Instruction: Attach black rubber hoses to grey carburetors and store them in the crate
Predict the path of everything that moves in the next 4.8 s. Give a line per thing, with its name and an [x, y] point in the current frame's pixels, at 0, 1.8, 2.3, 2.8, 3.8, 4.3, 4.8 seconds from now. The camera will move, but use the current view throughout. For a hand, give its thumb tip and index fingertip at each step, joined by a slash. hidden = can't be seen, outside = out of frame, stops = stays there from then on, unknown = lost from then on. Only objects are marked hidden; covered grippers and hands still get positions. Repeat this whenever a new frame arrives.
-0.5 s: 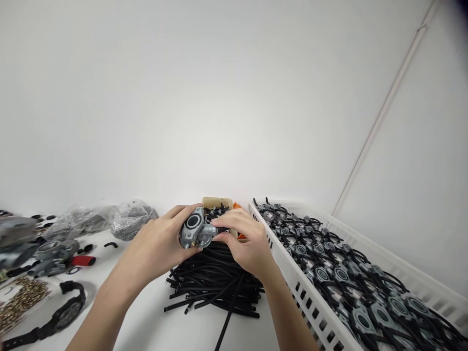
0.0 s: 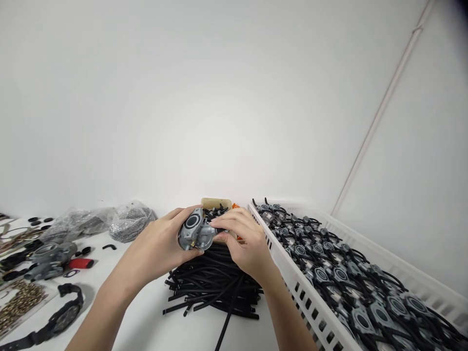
grey carburetor: [196, 231] [157, 324] [153, 332] [162, 317] [189, 281] [187, 284] [184, 287]
metal cap with black rubber elbow: [219, 230] [182, 294] [182, 298] [190, 285] [209, 266] [206, 266] [202, 266]
right hand: [219, 229]/[207, 228] [151, 348]/[155, 300] outside/[154, 301] [156, 328]/[166, 287] [200, 268]/[198, 256] [208, 261]/[191, 258] [206, 265]/[199, 259]

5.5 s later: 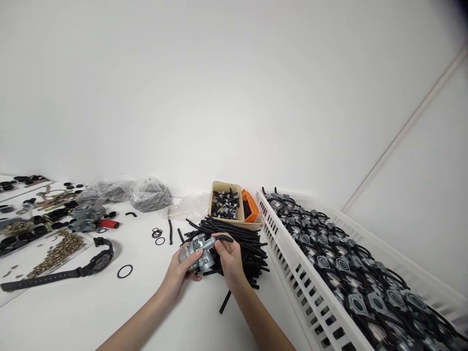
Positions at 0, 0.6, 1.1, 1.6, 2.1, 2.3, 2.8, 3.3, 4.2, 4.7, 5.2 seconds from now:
grey carburetor: [197, 255] [196, 256] [193, 253] [196, 256] [195, 253] [197, 258] [192, 252] [196, 259] [197, 263] [195, 257] [187, 255]
metal cap with black rubber elbow: [222, 238] [221, 241] [216, 234] [219, 244] [217, 236] [218, 244] [211, 232] [220, 239] [218, 245] [221, 239] [209, 235]
left hand: [202, 248]/[200, 247] [207, 258]/[195, 247] [201, 250]/[194, 246] [206, 258]/[196, 248] [201, 251]/[195, 246] [207, 259]/[197, 249] [196, 247]/[195, 245] [206, 262]/[193, 249] [203, 266]/[192, 250] [206, 260]/[191, 246] [199, 259]/[182, 244]
right hand: [215, 240]/[213, 236] [216, 241]/[210, 238] [214, 241]/[214, 242] [218, 242]/[210, 239] [212, 242]/[211, 234] [212, 243]/[209, 239] [212, 241]/[209, 244] [216, 248]/[210, 239] [222, 238]/[217, 237] [220, 239]/[216, 232] [209, 258]/[206, 227]

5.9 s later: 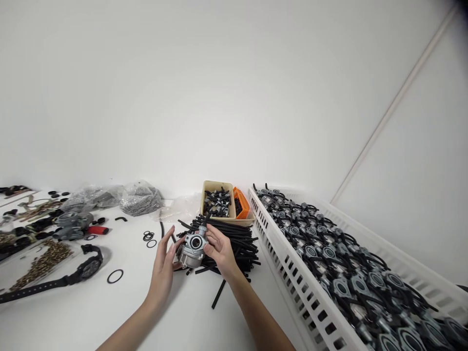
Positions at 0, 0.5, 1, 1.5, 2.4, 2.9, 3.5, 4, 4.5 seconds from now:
grey carburetor: [192, 251] [185, 263] [192, 276] [193, 273] [166, 243] [168, 242] [169, 243] stops
metal cap with black rubber elbow: [203, 228] [191, 236] [205, 245] [204, 242] [158, 214] [159, 215] [161, 215] [163, 216] [165, 217]
long black rubber hose: hidden hidden hidden hidden hidden [256, 215] [237, 224] [228, 234] [215, 245]
left hand: [174, 242]/[174, 228] [179, 241]/[194, 246] [192, 247]/[201, 246] [192, 247]/[200, 247] [150, 236]/[163, 227] [155, 235]/[165, 229] [159, 235]/[164, 227] stops
right hand: [204, 245]/[205, 224] [193, 266]/[191, 234] [207, 239]/[198, 234] [202, 242]/[201, 238] [221, 231]/[217, 231] [258, 223]/[255, 211] [221, 227]/[218, 234] [205, 237]/[202, 242] [192, 249]/[194, 253]

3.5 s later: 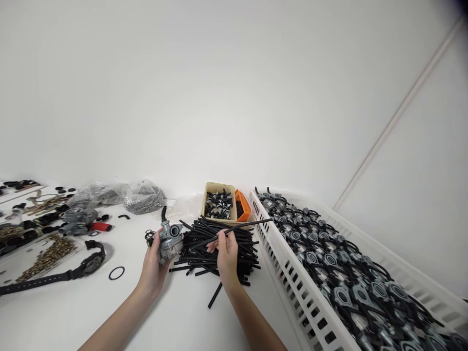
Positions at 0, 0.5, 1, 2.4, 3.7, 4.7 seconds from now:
grey carburetor: [170, 243] [172, 243] [172, 244] [175, 246] [186, 264] [172, 247]
metal cap with black rubber elbow: [164, 214] [166, 215] [167, 216] [170, 217] [196, 234] [179, 222]
long black rubber hose: [238, 226] [229, 236] [216, 246] [204, 249] [190, 278] [194, 261]
left hand: [160, 234]/[166, 227] [163, 232]/[166, 226] [163, 231]/[164, 227] [166, 238]/[166, 231] [177, 243]/[192, 245] [175, 242]/[166, 230]
right hand: [222, 229]/[219, 235] [206, 238]/[203, 243] [193, 249]/[195, 254] [196, 249]/[208, 232] [186, 296]/[193, 229] [185, 262]/[185, 253]

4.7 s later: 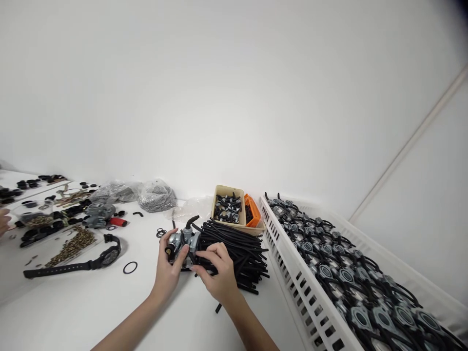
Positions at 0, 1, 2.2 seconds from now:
grey carburetor: [183, 248] [181, 248] [200, 276]
metal cap with black rubber elbow: [191, 223] [187, 224] [214, 243]
long black rubber hose: [204, 263] [193, 267] [194, 288]
left hand: [187, 243]/[177, 230] [185, 247]/[172, 233] [199, 256]/[206, 254]
right hand: [195, 264]/[196, 254] [205, 260]/[195, 262] [215, 243]/[209, 235]

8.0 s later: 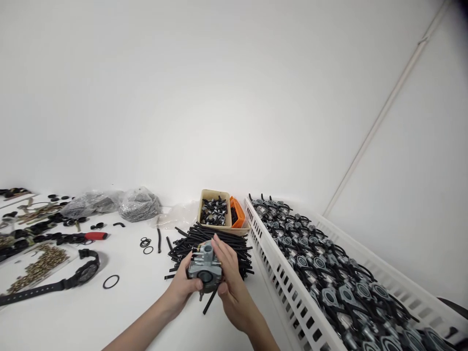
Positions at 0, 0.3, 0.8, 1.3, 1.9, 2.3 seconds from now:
grey carburetor: [205, 267] [194, 260] [194, 264] [192, 265] [189, 261] [184, 260]
metal cap with black rubber elbow: hidden hidden [206, 207] [213, 215] [206, 210] [197, 217]
left hand: [202, 283]/[211, 243] [196, 267]/[196, 250] [198, 274]/[190, 250] [196, 271]/[190, 251] [191, 265]/[183, 250] [187, 268]/[178, 246]
right hand: [215, 286]/[211, 244] [212, 212]/[209, 207] [202, 206]/[204, 205] [216, 215]/[218, 211] [207, 208]/[206, 211] [197, 214]/[197, 220]

